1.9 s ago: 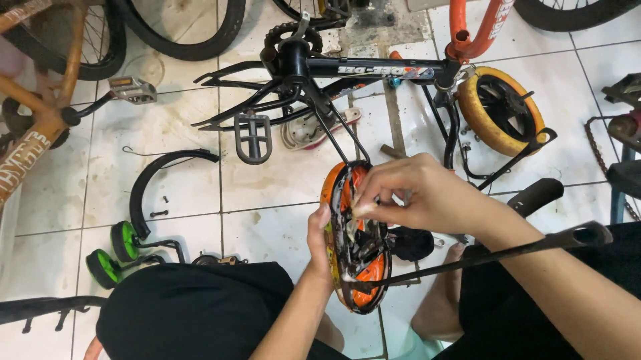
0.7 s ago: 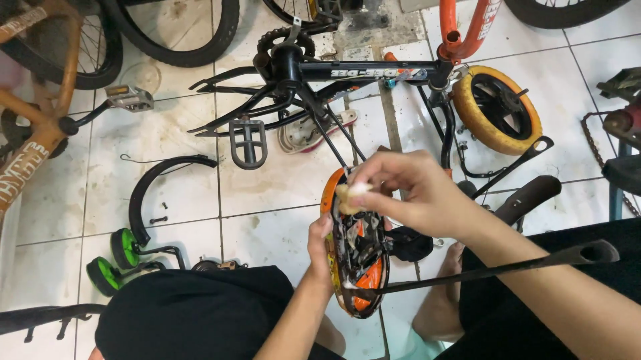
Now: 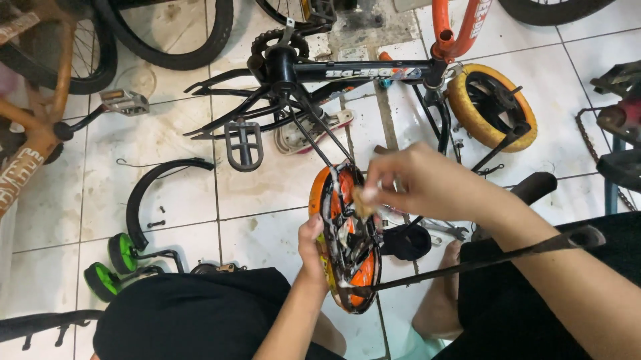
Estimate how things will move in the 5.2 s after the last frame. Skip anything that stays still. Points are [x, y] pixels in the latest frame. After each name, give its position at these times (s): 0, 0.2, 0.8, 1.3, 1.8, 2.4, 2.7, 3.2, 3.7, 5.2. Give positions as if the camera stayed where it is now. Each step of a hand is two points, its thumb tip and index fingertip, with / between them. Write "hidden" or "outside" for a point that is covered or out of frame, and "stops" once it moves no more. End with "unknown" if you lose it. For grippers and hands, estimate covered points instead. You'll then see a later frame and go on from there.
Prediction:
orange padded bicycle rear rack with black struts: [346, 238] [346, 239] [358, 244] [354, 251] [343, 251] [322, 259] [330, 262] [357, 243] [380, 242] [375, 241]
small yellow sponge: [363, 204] [366, 169] [358, 200] [375, 203] [372, 166] [384, 204] [377, 157] [415, 174] [422, 168] [418, 195]
left hand: [328, 198]/[368, 187] [324, 200]/[363, 185] [332, 197]/[362, 184] [345, 245]/[382, 222] [336, 230]/[373, 222] [335, 263]/[367, 193] [351, 260]/[361, 191] [374, 247]/[391, 194] [394, 248]/[402, 199] [397, 245]/[389, 193]
right hand: [364, 208]/[365, 203] [368, 168]/[367, 162] [357, 192]/[359, 192] [376, 210]/[374, 212] [380, 178]/[380, 178] [388, 206]/[384, 202] [389, 162]/[386, 159] [413, 174]/[415, 178] [425, 173]/[417, 175] [417, 202]/[420, 203]

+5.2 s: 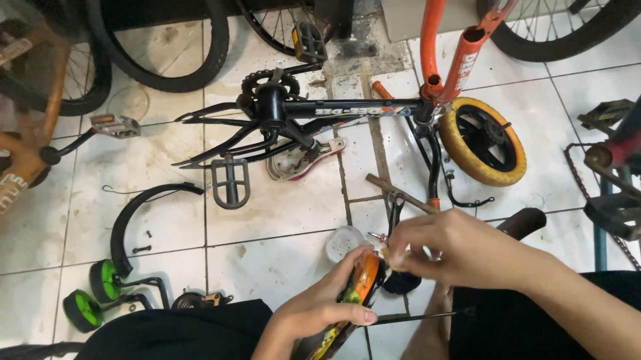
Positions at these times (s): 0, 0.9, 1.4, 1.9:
orange padded bicycle rear rack with black struts: [353, 300] [357, 315] [396, 336] [398, 344]
small yellow sponge: [394, 259] [383, 220] [373, 236] [384, 244]
left hand: [372, 312]/[370, 243] [368, 318]/[384, 269] [418, 347]/[403, 270] [413, 352]/[405, 282]
right hand: [392, 267]/[395, 268] [394, 213]/[392, 212] [385, 229]/[360, 229] [380, 239]/[359, 238]

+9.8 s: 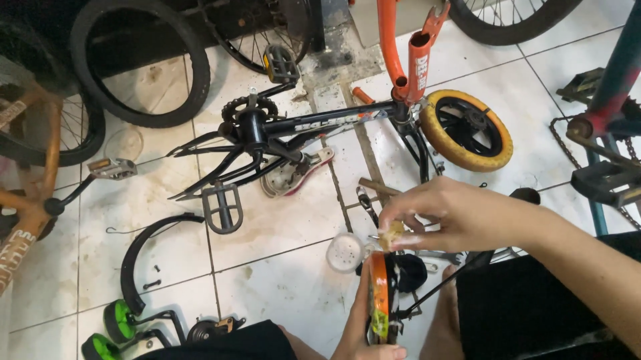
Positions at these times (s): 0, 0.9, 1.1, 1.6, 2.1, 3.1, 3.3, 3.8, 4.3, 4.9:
orange padded bicycle rear rack with black struts: [383, 305] [362, 311] [359, 310] [355, 312] [346, 310] [332, 301] [329, 301] [337, 297] [341, 303] [347, 306]
small yellow sponge: [392, 235] [371, 271] [369, 287] [353, 286] [341, 302] [374, 355] [364, 354] [360, 333] [363, 299] [380, 261]
left hand: [404, 340]/[370, 259] [384, 321]/[338, 253] [377, 312]/[346, 254] [349, 293]/[362, 268] [335, 291]/[344, 268] [310, 282]/[327, 281] [315, 285]/[330, 281] [339, 296]/[350, 280] [330, 299]/[346, 279] [341, 308]/[356, 278]
right hand: [391, 252]/[379, 240] [370, 287]/[360, 273] [372, 301]/[359, 287] [356, 298]/[349, 284] [343, 313]/[331, 300] outside/[368, 355] outside/[360, 353] [361, 344]/[354, 327] [361, 309]/[354, 291] [374, 280]/[371, 275]

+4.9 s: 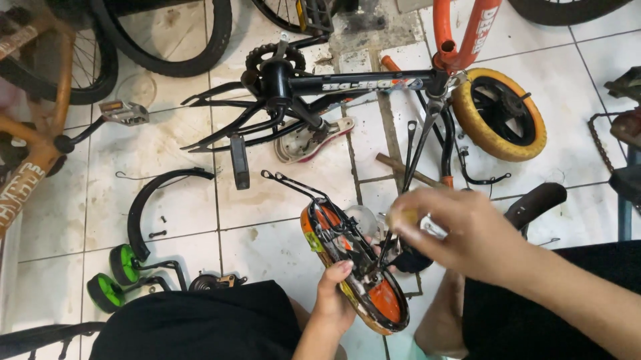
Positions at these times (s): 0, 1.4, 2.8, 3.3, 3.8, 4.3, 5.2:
orange padded bicycle rear rack with black struts: [356, 265] [350, 266] [302, 270] [337, 293] [285, 271] [282, 268] [286, 266]
small yellow sponge: [405, 217] [443, 142] [380, 181] hidden hidden hidden hidden
left hand: [350, 266]/[367, 240] [354, 265]/[352, 238] [286, 262]/[311, 239] [325, 279]/[332, 275] [265, 259]/[280, 263] [263, 256]/[276, 257] [270, 244]/[285, 246]
right hand: [395, 236]/[392, 230] [437, 153]/[442, 152] [378, 180]/[381, 180] [379, 237]/[381, 237] [359, 234]/[349, 232] [354, 236]/[358, 238] [337, 238]/[346, 239]

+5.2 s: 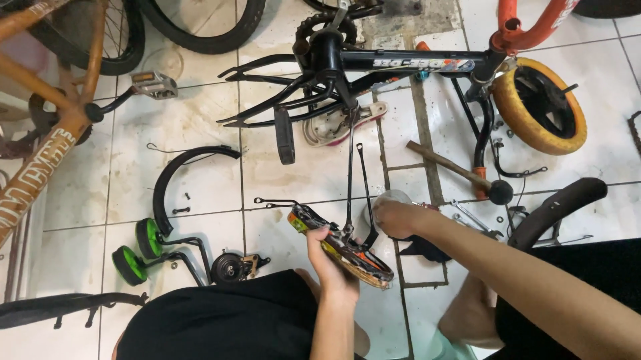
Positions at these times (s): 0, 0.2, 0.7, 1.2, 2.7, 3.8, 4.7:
orange padded bicycle rear rack with black struts: [342, 246] [343, 246] [343, 244] [346, 242] [348, 235] [357, 232] [367, 242]
small yellow sponge: hidden hidden [381, 211] [388, 216] [390, 200] [400, 196] hidden
left hand: [331, 223]/[337, 227] [332, 224]/[338, 227] [334, 222]/[341, 226] [337, 219]/[342, 220] [338, 215]/[347, 218] [349, 222]/[351, 206] [364, 238]/[369, 226]
right hand: [373, 225]/[381, 227] [375, 222]/[384, 219] [382, 213]/[381, 208] [386, 217]/[389, 215] [390, 202]/[383, 201] [397, 204]/[400, 203] [409, 206]/[414, 208]

